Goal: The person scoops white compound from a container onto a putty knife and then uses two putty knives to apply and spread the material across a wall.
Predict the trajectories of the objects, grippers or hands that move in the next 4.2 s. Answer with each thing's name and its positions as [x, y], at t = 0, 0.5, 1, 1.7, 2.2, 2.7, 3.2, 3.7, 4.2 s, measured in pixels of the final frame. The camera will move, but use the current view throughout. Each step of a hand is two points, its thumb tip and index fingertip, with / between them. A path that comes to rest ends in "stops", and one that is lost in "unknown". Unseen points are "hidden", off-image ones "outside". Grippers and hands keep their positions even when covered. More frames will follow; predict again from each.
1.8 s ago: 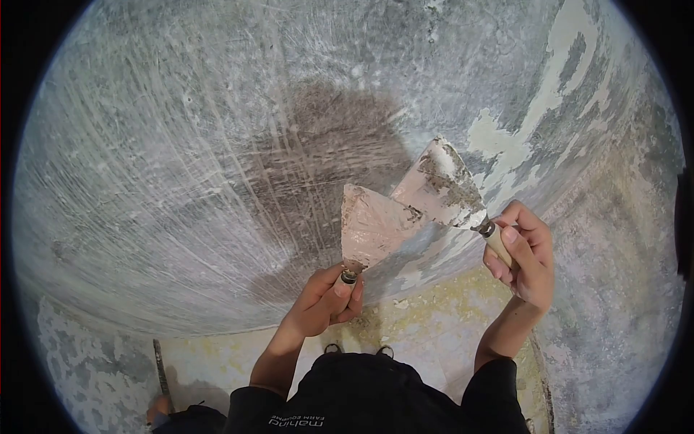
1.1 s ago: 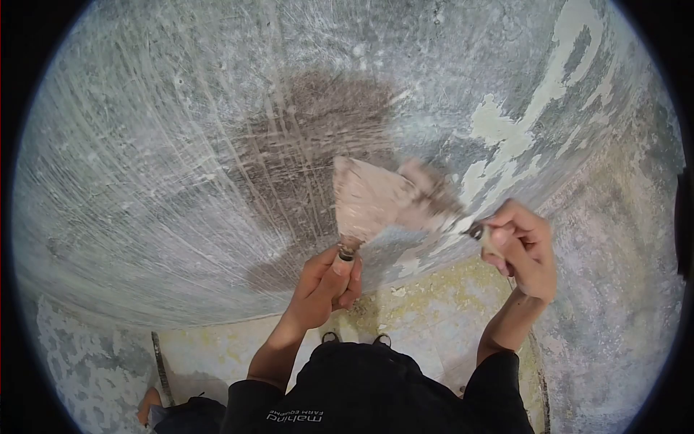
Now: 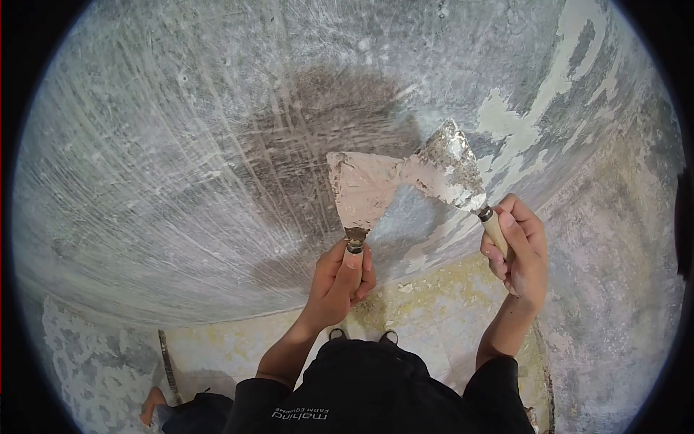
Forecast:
putty knife coated in compound: [360, 208] [367, 219] [342, 248] [360, 248] [352, 249] [348, 250] [343, 253] [343, 253] [338, 258]
shiny worn putty knife: [464, 188] [473, 163] [526, 25] outside outside hidden outside outside hidden
left hand: [353, 252]/[366, 268] [354, 262]/[365, 275] [332, 279]/[348, 292] [349, 276]/[363, 288] [343, 280]/[355, 286] [334, 278]/[347, 288] [328, 282]/[343, 293] [327, 283]/[342, 295] [324, 287]/[338, 300]
right hand: [507, 208]/[497, 223] [516, 190]/[506, 200] [548, 67]/[555, 64] outside outside outside outside outside outside

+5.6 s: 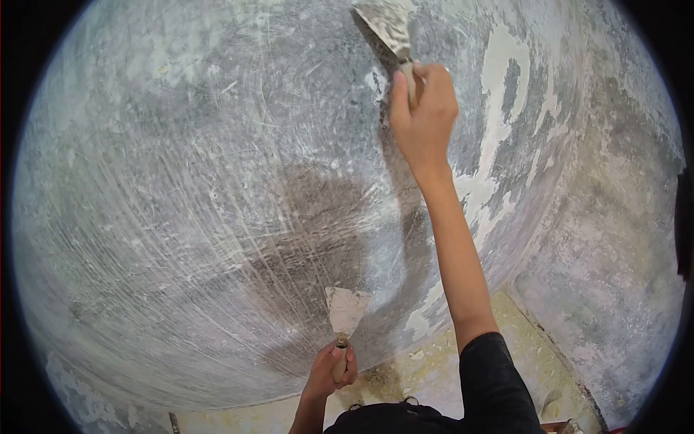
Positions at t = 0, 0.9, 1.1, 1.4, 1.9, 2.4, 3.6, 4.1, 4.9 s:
putty knife coated in compound: [344, 323] [290, 300] [302, 294] [308, 290] [310, 285] [319, 277] [323, 273] [325, 272] [328, 304]
shiny worn putty knife: [397, 44] [373, 216] [379, 229] [385, 232] [384, 238] [377, 263] [401, 241] [405, 235] [433, 165]
left hand: [335, 347]/[349, 357] [284, 339]/[303, 348] [296, 335]/[313, 344] [301, 332]/[316, 342] [300, 324]/[315, 336] [305, 315]/[320, 329] [317, 309]/[333, 322] [321, 309]/[332, 321] [320, 329]/[332, 339]
right hand: [402, 77]/[412, 75] [421, 228]/[403, 231] [427, 239]/[409, 242] [433, 242]/[416, 246] [432, 248]/[417, 249] [417, 261]/[414, 263] [440, 250]/[431, 254] [446, 242]/[433, 247] [458, 189]/[462, 183]

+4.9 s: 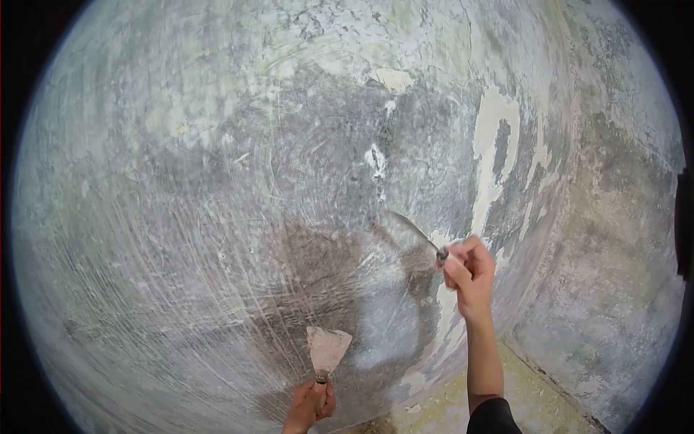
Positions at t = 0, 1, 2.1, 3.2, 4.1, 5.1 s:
putty knife coated in compound: [325, 361] [327, 371] [336, 375] [342, 379] [347, 377] [335, 333]
shiny worn putty knife: [425, 238] [388, 121] [392, 127] [384, 137] [406, 123] [409, 276]
left hand: [317, 383]/[328, 392] [323, 390]/[332, 401] [328, 396]/[339, 405] [334, 399]/[344, 409] [338, 398]/[348, 407] [319, 367]/[334, 378]
right hand: [448, 259]/[451, 253] [403, 150]/[416, 147] [395, 157]/[406, 156] [395, 160]/[407, 161] [414, 155]/[423, 156] [445, 284]/[432, 291]

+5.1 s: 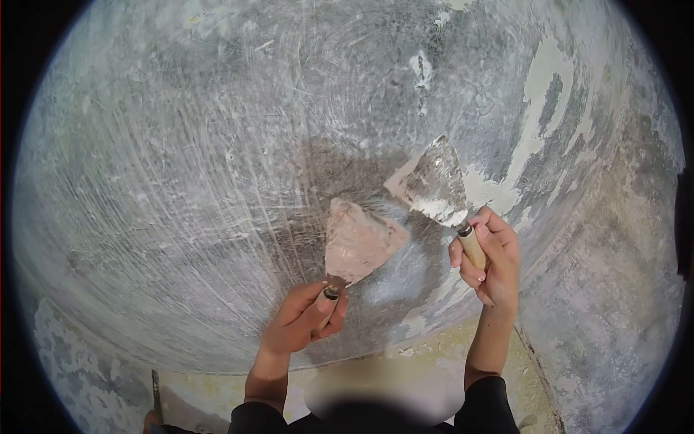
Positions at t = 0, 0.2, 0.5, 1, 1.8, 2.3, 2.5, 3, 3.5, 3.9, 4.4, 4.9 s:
putty knife coated in compound: [350, 256] [362, 249] [365, 248] [373, 245] [392, 250] [397, 249] [360, 238] [372, 299] [406, 305] [392, 324] [340, 386] [325, 387]
shiny worn putty knife: [446, 203] [448, 213] [449, 218] [451, 227] [451, 214] [448, 241] [416, 275] [451, 318] [462, 309] [448, 320] [482, 273] [444, 70]
left hand: [326, 296]/[341, 311] [338, 289]/[353, 305] [342, 286]/[354, 305] [347, 280]/[355, 301] [368, 287]/[376, 306] [372, 284]/[382, 304] [346, 282]/[362, 297] [364, 318]/[372, 331] [403, 323]/[406, 339] [389, 345]/[395, 356] [339, 405]/[352, 409] [331, 407]/[343, 406]
right hand: [485, 220]/[469, 226] [486, 231]/[472, 236] [488, 235]/[475, 239] [486, 239]/[490, 251] [487, 235]/[479, 247] [474, 265]/[473, 276] [451, 286]/[450, 296] [462, 333]/[458, 335] [473, 321]/[470, 326] [464, 329]/[458, 331] [482, 307]/[491, 296] [439, 119]/[447, 93]

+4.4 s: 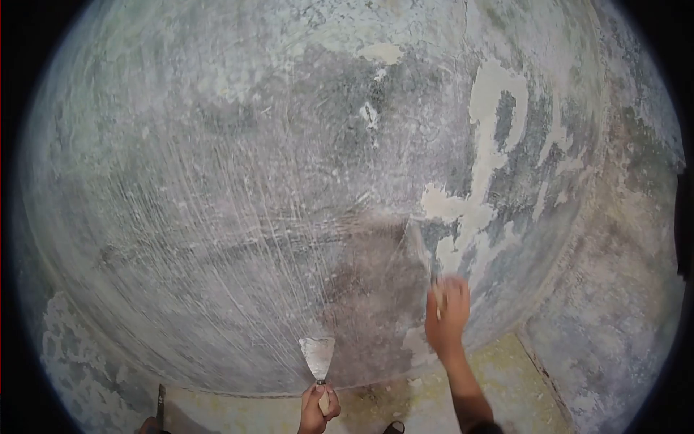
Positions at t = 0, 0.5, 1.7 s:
putty knife coated in compound: [320, 369] [305, 363] [323, 355]
shiny worn putty knife: [427, 260] [378, 114] [387, 74]
right hand: [432, 291]/[438, 279] [379, 148]/[382, 129] [391, 110]/[391, 90]

